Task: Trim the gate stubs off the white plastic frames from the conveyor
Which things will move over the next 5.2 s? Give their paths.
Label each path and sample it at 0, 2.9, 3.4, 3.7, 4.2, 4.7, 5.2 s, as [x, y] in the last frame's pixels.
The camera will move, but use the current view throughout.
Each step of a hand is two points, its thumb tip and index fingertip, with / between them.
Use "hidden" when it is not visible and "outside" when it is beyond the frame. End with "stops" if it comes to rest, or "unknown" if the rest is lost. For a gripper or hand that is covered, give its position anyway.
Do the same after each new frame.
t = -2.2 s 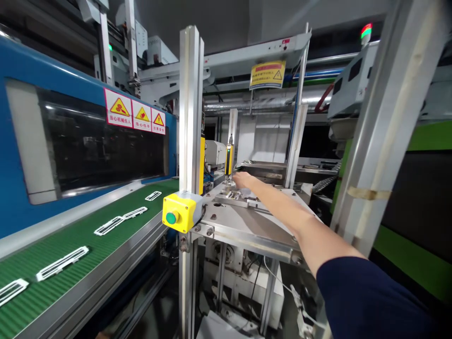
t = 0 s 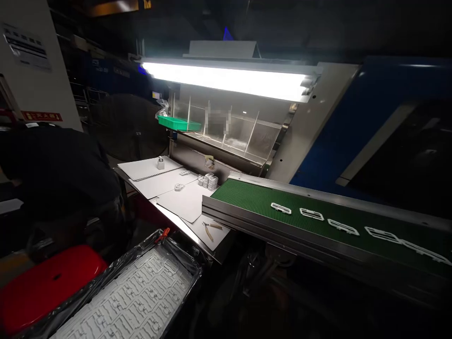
cutting pliers with beige handles: [211, 229] hidden hidden hidden [253, 264] [252, 264] [245, 265]
white plastic frame: [281, 208] hidden [261, 164] [224, 220] [226, 262] [231, 260] [232, 261]

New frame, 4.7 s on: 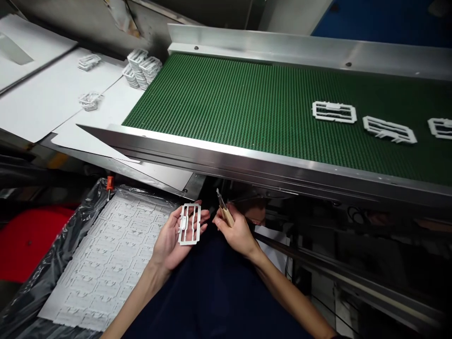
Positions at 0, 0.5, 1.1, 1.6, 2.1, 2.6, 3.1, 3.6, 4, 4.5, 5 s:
cutting pliers with beige handles: [225, 210] [216, 212] [213, 235] [197, 268] [193, 277] [222, 235] [220, 231] [219, 230] [233, 221] stops
white plastic frame: [189, 224] [193, 223] [202, 229] [201, 240] [200, 244] [200, 252] [201, 250] [201, 252] [204, 242] [201, 237] [203, 238]
left hand: [186, 212]/[199, 205] [188, 210]/[199, 203] [197, 217]/[198, 212] [200, 233]/[206, 228] [203, 232]/[202, 239] [203, 231]/[198, 241] [205, 229]/[199, 239] [205, 230]/[199, 239] [207, 229]/[212, 220] [201, 214]/[217, 218] [204, 216]/[219, 220]
right hand: [216, 218]/[218, 216] [207, 222]/[209, 219] [209, 238]/[209, 230] [208, 261]/[204, 259] [208, 270]/[202, 265] [240, 239]/[231, 229] [240, 234]/[230, 224] [236, 228]/[232, 227] [237, 224]/[239, 220] [239, 226]/[233, 216] [242, 227]/[238, 222]

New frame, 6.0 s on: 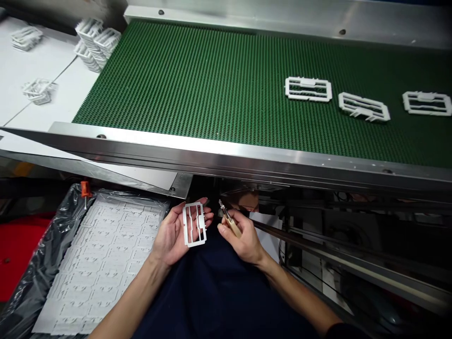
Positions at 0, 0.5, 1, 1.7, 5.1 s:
cutting pliers with beige handles: [228, 218] [334, 105] [312, 46] [214, 209] hidden
white plastic frame: [194, 224] [192, 227] [178, 238] [148, 262] hidden
white plastic frame: [309, 89] [309, 89] [312, 80] [191, 237] hidden
left hand: [188, 205]/[205, 199] [197, 207]/[194, 218] unknown
right hand: [222, 226]/[224, 222] [329, 141]/[329, 146] [317, 80]/[318, 62] [200, 226]/[204, 222] unknown

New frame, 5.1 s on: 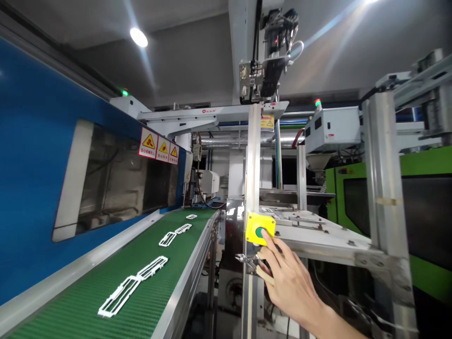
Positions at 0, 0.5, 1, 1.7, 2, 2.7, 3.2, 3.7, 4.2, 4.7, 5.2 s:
cutting pliers with beige handles: [253, 263] [248, 261] outside outside hidden hidden hidden hidden hidden hidden hidden
right hand: [266, 263]/[260, 258] [264, 263]/[258, 254] outside unknown

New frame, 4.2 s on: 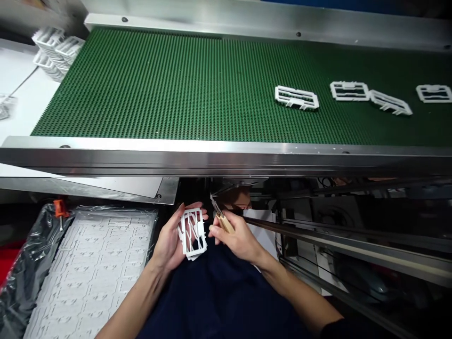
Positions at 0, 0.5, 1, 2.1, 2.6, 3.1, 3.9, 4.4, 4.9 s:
cutting pliers with beige handles: [221, 217] [216, 217] [244, 206] [233, 206] [227, 214] [178, 244] [305, 75] [227, 228] [234, 203]
white plastic frame: [191, 237] [189, 234] [191, 236] [190, 235] [186, 245] [190, 254] [177, 250] [155, 276] [177, 250]
white plastic frame: [194, 232] [194, 228] [220, 214] [210, 217] [206, 228] [193, 251] [191, 246] [162, 270] [181, 246]
white plastic frame: [297, 97] [297, 97] [297, 97] [297, 97] [297, 97] [297, 97] [281, 94] [200, 262] [205, 230]
left hand: [187, 208]/[200, 204] [184, 206]/[197, 201] [184, 203]/[202, 199] [186, 205]/[201, 204] [183, 213]/[197, 212] [196, 222]/[195, 211] [197, 216]/[203, 213] [204, 243]/[207, 248] [204, 225]/[201, 230]
right hand: [213, 227]/[217, 228] [206, 230]/[210, 228] [229, 222]/[233, 216] [223, 221]/[223, 215] [219, 231]/[220, 224] [194, 254]/[193, 238] [301, 104]/[310, 86] [235, 266]/[217, 233] [220, 218]/[223, 213]

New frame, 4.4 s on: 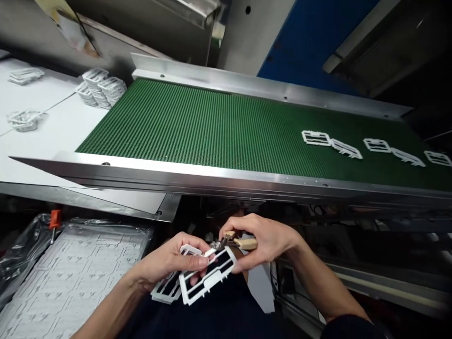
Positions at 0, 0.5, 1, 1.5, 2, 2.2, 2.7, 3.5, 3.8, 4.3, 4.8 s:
cutting pliers with beige handles: [233, 242] [236, 222] [225, 218] [203, 214] [198, 221] [196, 223] [193, 235] [191, 246] [197, 255] [205, 265] [205, 263]
white plastic frame: [168, 284] [182, 266] [177, 265] [160, 259] [154, 269] [151, 271] [145, 279] [157, 266] [154, 277] [165, 267] [172, 265]
white plastic frame: [174, 279] [185, 262] [180, 262] [163, 255] [156, 265] [155, 267] [149, 275] [159, 265] [156, 274] [166, 266] [174, 264]
white plastic frame: [208, 274] [208, 246] [203, 248] [187, 248] [184, 257] [183, 259] [186, 273] [183, 286] [180, 296] [186, 292] [189, 294]
left hand: [213, 255]/[214, 261] [208, 242]/[204, 246] [198, 231]/[199, 238] [183, 225]/[185, 229] [178, 233]/[181, 235] [178, 235]/[181, 235] [180, 252]/[179, 255] [177, 264]/[174, 272] [175, 272]/[172, 282] [183, 262]/[178, 272] [189, 263]/[179, 275]
right hand: [240, 276]/[224, 246] [223, 235]/[225, 231] [213, 231]/[217, 227] [195, 231]/[199, 227] [191, 238]/[195, 233] [189, 242]/[194, 236] [188, 256]/[189, 247] [183, 268]/[185, 259] [193, 271]/[192, 262] [218, 270]/[211, 263] [221, 262]/[219, 257]

